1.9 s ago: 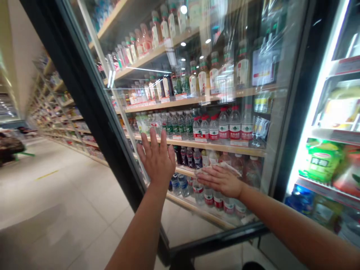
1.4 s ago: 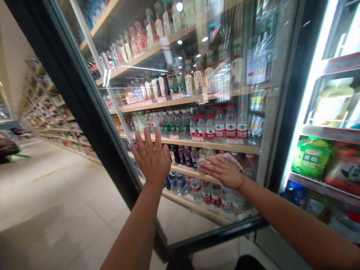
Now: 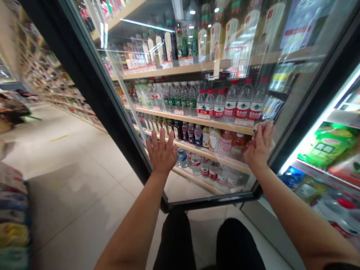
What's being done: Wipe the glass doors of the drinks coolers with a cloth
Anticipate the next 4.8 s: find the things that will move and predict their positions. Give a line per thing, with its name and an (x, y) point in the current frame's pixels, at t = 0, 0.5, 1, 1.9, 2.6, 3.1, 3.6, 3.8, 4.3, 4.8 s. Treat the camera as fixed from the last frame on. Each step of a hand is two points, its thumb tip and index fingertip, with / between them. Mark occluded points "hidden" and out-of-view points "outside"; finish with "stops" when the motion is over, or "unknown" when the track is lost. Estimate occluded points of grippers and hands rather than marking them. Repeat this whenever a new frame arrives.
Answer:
pale patterned cloth: (262, 133) (227, 145) (216, 143) (217, 148) (221, 158) (231, 148) (237, 145) (244, 142) (254, 143) (267, 138)
right hand: (254, 142)/(258, 127) (219, 153)/(207, 145) (207, 153)/(195, 145) (209, 158)/(197, 150) (215, 161)/(202, 155) (224, 151)/(215, 140) (230, 148)/(223, 137) (237, 146)/(234, 132) (247, 148)/(250, 135) (262, 141)/(270, 126)

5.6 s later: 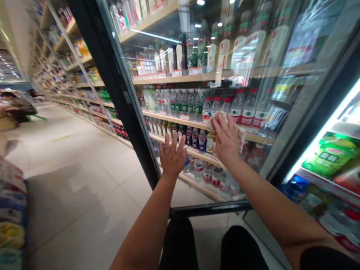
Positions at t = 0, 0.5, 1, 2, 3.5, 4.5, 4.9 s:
pale patterned cloth: (228, 132) (193, 146) (192, 161) (194, 140) (190, 131) (162, 135) (162, 135)
left hand: (185, 149)/(184, 137) (186, 156)/(185, 138) (184, 159)/(183, 147) (197, 149)/(202, 140) (193, 147)/(202, 134) (172, 149)/(172, 136) (172, 149)/(171, 134)
right hand: (221, 137)/(212, 122) (189, 155)/(184, 137) (239, 139)/(247, 126) (239, 141)/(245, 127) stops

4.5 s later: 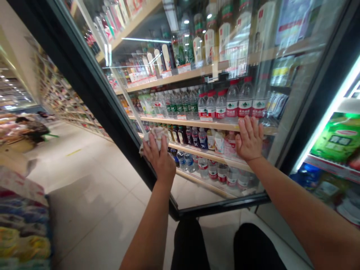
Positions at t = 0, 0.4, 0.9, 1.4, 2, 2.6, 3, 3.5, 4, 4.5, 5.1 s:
pale patterned cloth: (154, 140) (154, 141) (179, 137) (190, 139) (211, 145) (228, 138) (215, 130) (199, 138) (189, 141) (205, 134) (230, 113)
left hand: (167, 153)/(165, 140) (167, 153)/(163, 138) (185, 152)/(189, 138) (195, 151)/(201, 139) (211, 163)/(205, 141) (172, 151)/(165, 139) stops
right hand: (237, 136)/(240, 121) (236, 136)/(239, 121) (235, 136)/(237, 121) (236, 136)/(239, 121) (211, 152)/(207, 137) (227, 140)/(219, 128) (213, 136)/(204, 131) (201, 143)/(190, 133) (187, 148)/(176, 137) (202, 139)/(191, 126) (226, 124)/(221, 105)

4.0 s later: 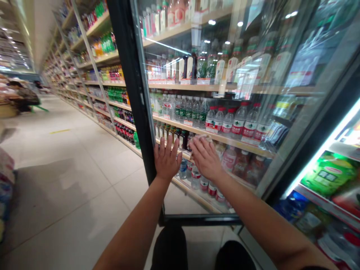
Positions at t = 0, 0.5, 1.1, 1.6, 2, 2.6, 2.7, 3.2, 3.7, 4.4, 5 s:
pale patterned cloth: (201, 146) (217, 142) (243, 129) (261, 136) (277, 138) (261, 141) (250, 145) (219, 146) (201, 145) (211, 143) (229, 144)
right hand: (197, 152)/(191, 139) (212, 146)/(207, 132) (236, 138)/(237, 121) (251, 142)/(259, 126) (268, 142)/(279, 127) (256, 141)/(266, 125) (247, 145)/(253, 130) (215, 149)/(210, 136) (197, 153)/(187, 141) (205, 150)/(197, 137) (228, 147)/(222, 134)

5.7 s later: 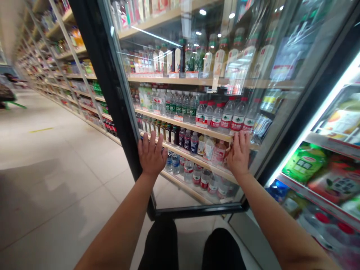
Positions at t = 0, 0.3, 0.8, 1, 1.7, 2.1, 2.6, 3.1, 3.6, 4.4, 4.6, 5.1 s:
pale patterned cloth: (237, 146) (250, 137) (267, 139) (265, 146) (237, 110) (200, 114) (181, 112) (202, 107) (229, 112) (263, 123) (264, 133) (212, 130)
right hand: (234, 145)/(237, 131) (246, 142)/(251, 126) (262, 141)/(272, 125) (262, 145)/(275, 131) (233, 119)/(239, 98) (196, 127)/(187, 111) (179, 127)/(165, 114) (196, 122)/(186, 105) (223, 125)/(221, 108) (258, 130)/(264, 112) (260, 134)/(269, 117) (210, 134)/(207, 117)

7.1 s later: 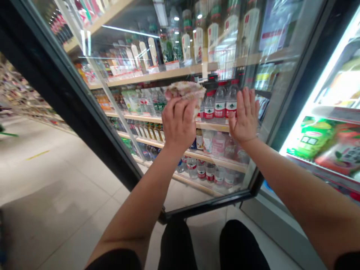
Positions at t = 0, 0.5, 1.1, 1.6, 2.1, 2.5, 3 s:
pale patterned cloth: (184, 97) (205, 84) (168, 93) (153, 105) (133, 128) (133, 138) (150, 134)
left hand: (191, 115)/(195, 98) (210, 109)/(218, 89) (185, 115)/(184, 94) (170, 126)/(165, 106) (153, 140)/(143, 122) (151, 148)/(143, 134) (171, 146)/(159, 131)

